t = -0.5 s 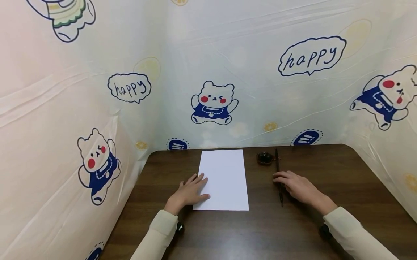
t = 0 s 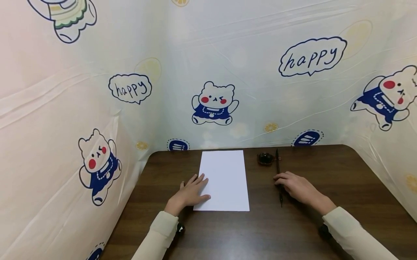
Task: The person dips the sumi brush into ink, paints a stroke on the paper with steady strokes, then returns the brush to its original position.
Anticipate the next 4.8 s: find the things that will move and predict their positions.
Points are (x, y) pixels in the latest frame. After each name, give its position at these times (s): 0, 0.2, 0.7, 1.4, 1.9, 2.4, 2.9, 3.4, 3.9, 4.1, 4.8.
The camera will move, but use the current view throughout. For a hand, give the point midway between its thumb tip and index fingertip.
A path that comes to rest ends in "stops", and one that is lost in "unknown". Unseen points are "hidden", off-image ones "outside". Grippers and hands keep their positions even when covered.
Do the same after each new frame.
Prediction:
dark sumi calligraphy brush: (279, 177) (279, 178) (278, 177) (278, 171) (280, 167) (281, 163) (283, 161) (286, 157) (286, 153) (286, 151) (286, 147)
right hand: (274, 186) (274, 186) (272, 185) (272, 176) (272, 172) (276, 167) (277, 163) (280, 158) (282, 153) (282, 151) (282, 146)

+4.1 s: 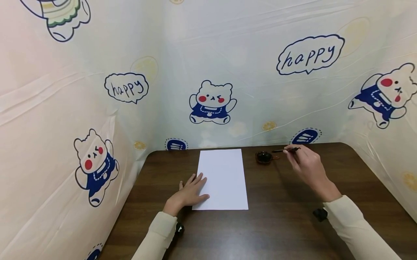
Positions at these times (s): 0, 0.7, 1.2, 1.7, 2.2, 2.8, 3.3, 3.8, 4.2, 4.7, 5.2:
dark sumi calligraphy brush: (284, 150) (284, 146) (283, 143) (281, 142) (280, 144) (281, 145) (282, 144) stops
right hand: (280, 150) (280, 145) (278, 142) (275, 141) (274, 142) (277, 143) (278, 141) (277, 141) (278, 143) (281, 142) (280, 140)

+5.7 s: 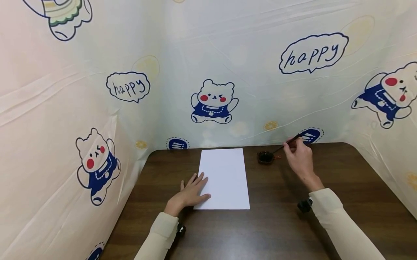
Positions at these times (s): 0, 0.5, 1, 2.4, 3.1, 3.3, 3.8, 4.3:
dark sumi calligraphy brush: (285, 144) (287, 147) (289, 145) (295, 148) (297, 147) (298, 147) (294, 148) (296, 151)
right hand: (281, 142) (283, 144) (285, 142) (295, 143) (298, 142) (298, 142) (293, 144) (294, 148)

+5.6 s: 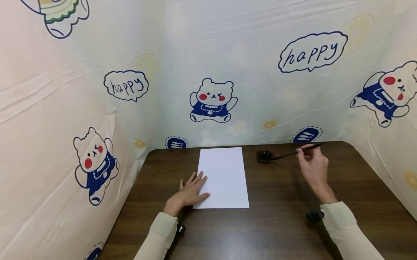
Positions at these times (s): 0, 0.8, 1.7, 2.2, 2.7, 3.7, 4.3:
dark sumi calligraphy brush: (296, 152) (299, 150) (298, 145) (297, 145) (297, 145) (299, 145) (301, 144)
right hand: (296, 149) (300, 146) (297, 142) (296, 141) (295, 142) (299, 141) (301, 141)

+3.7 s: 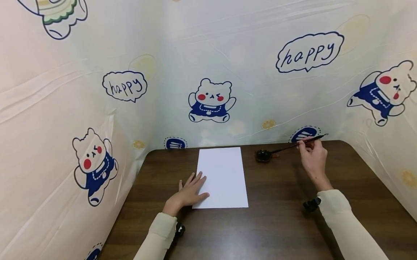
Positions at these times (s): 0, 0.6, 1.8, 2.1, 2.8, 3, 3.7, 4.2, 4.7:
dark sumi calligraphy brush: (297, 144) (299, 143) (300, 140) (299, 139) (294, 134) (291, 133) (280, 133) (271, 135) (262, 135)
right hand: (297, 140) (299, 140) (299, 136) (298, 135) (292, 130) (289, 130) (278, 130) (270, 131) (259, 131)

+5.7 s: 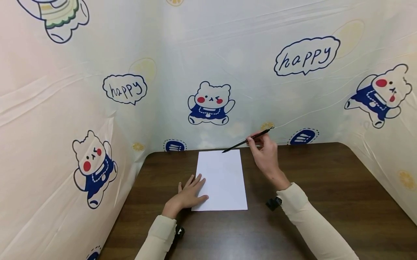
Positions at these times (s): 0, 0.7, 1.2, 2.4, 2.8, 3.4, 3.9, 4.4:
dark sumi calligraphy brush: (247, 140) (239, 143) (233, 146) (222, 152) (220, 154) (217, 156) (216, 158) (215, 159)
right hand: (244, 138) (235, 140) (230, 142) (218, 148) (216, 151) (212, 153) (210, 155) (210, 157)

